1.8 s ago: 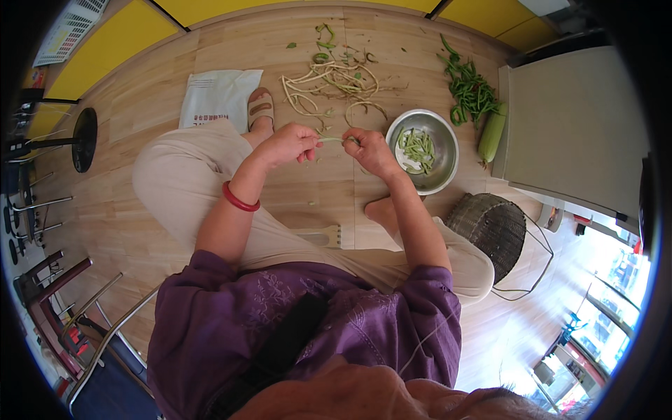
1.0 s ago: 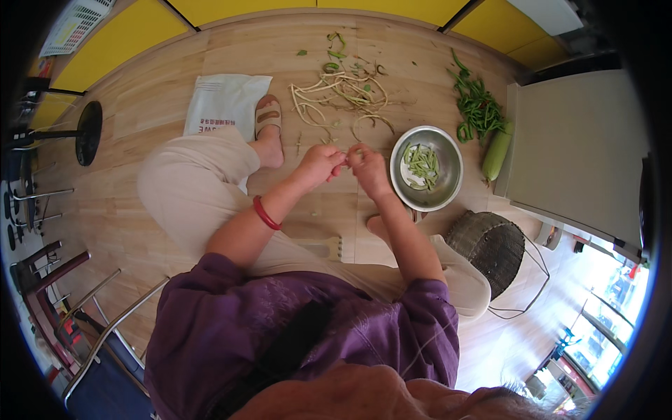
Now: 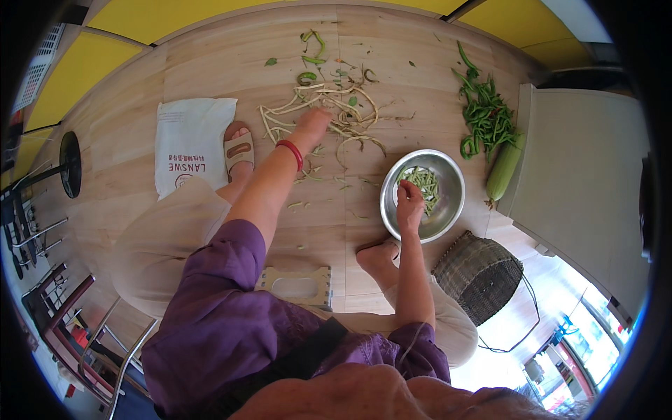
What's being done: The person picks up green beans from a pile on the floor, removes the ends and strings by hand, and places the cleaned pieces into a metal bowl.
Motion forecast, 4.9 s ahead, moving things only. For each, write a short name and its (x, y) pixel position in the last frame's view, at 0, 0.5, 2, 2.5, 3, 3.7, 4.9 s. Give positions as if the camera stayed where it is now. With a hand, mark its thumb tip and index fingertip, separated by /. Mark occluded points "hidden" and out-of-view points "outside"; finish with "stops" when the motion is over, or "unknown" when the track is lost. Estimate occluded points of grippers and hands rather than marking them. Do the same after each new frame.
metal bowl: (422, 195) (422, 195) (422, 195) (423, 195) (409, 195) (402, 200) (402, 200)
long thin green bean: hidden (324, 134) (352, 189) (356, 197) (356, 197) hidden hidden
long pale bean: hidden hidden hidden (285, 106) (291, 100) (334, 161) (342, 192)
left hand: (321, 125)/(326, 119) (327, 122)/(333, 122) (305, 191)/(304, 192) (277, 128)/(283, 123) (284, 116)/(284, 114) (324, 171)/(330, 174) (335, 205)/(335, 204)
right hand: (403, 188)/(404, 182) (384, 176)/(381, 169) (350, 207)/(354, 206) (382, 196)/(390, 188) (363, 202)/(372, 199) (340, 176)/(337, 173) (342, 204)/(340, 205)

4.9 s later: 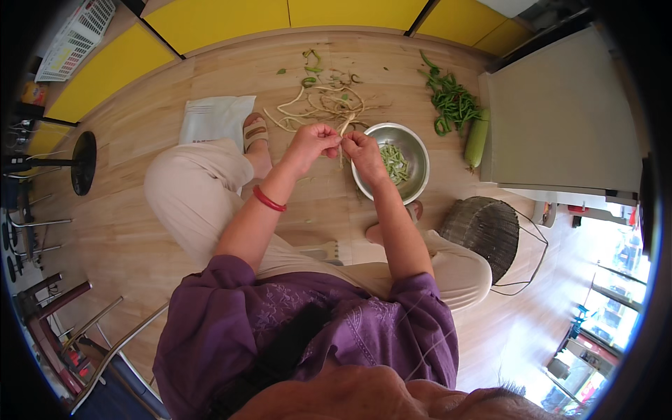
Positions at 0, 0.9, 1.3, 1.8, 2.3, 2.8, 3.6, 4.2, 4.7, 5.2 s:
long pale bean: (343, 130) (402, 163) (408, 163) (416, 160) (419, 167) (415, 165) (411, 162) (419, 173) stops
left hand: (339, 137)/(338, 139) (404, 155)/(401, 159) (406, 160)/(406, 161) (399, 151)/(404, 151) (394, 142)/(396, 143) (381, 132)/(382, 135) (401, 138)/(402, 142) (413, 151)/(417, 147) (406, 164)/(412, 162) (417, 169)/(415, 168)
right hand: (344, 141)/(342, 145) (407, 162)/(403, 170) (414, 162)/(408, 166) (433, 167)/(430, 165) (444, 174)/(443, 171) (447, 174)/(449, 177) (414, 171)/(412, 166) (411, 178)/(413, 180) (420, 178)/(419, 179) (420, 172)/(418, 174)

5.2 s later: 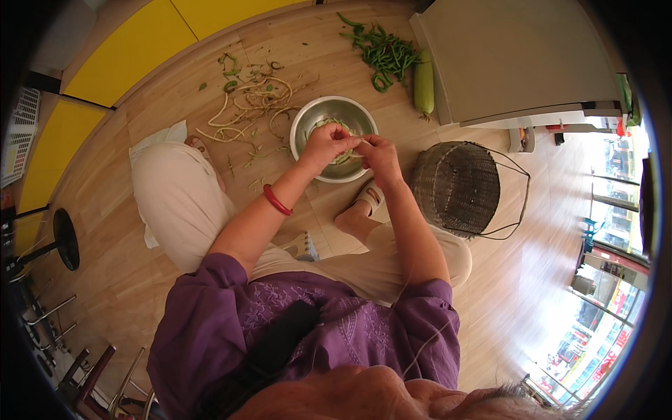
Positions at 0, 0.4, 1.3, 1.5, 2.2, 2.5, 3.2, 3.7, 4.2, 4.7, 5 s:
long pale bean: (355, 141) (350, 139) (352, 145) (357, 142) (354, 145) (353, 146) (353, 140) (343, 133) (331, 134) (320, 143) (314, 145)
left hand: (352, 139)/(350, 139) (348, 139)/(351, 139) (343, 140)/(349, 137) (344, 139)/(351, 131) (352, 142)/(356, 140) (343, 135)/(352, 134) (347, 137)/(350, 141) (338, 125)/(342, 130) (315, 117)/(321, 120) (317, 138)/(317, 138) (312, 148)/(315, 141)
right hand: (356, 142)/(356, 144) (357, 143)/(353, 147) (359, 143)/(355, 146) (366, 142)/(362, 144) (358, 151)/(358, 149) (364, 146)/(362, 147) (368, 135)/(364, 135) (354, 135)/(355, 131) (345, 141)/(341, 141) (323, 144)/(323, 146) (320, 149)/(321, 148)

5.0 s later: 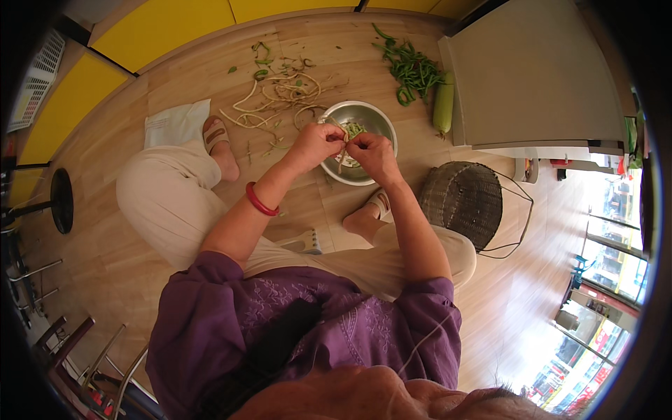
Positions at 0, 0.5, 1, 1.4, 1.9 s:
long pale bean: (344, 143) (346, 143) (349, 141) (360, 139) (370, 137)
left hand: (343, 145)/(345, 139) (340, 144)/(346, 137) (334, 142)/(345, 135) (342, 140)/(352, 138) (356, 130)/(362, 137)
right hand: (350, 147)/(351, 146) (350, 147)/(348, 149) (360, 140)/(357, 142) (379, 136)/(377, 136) (386, 140)/(383, 139)

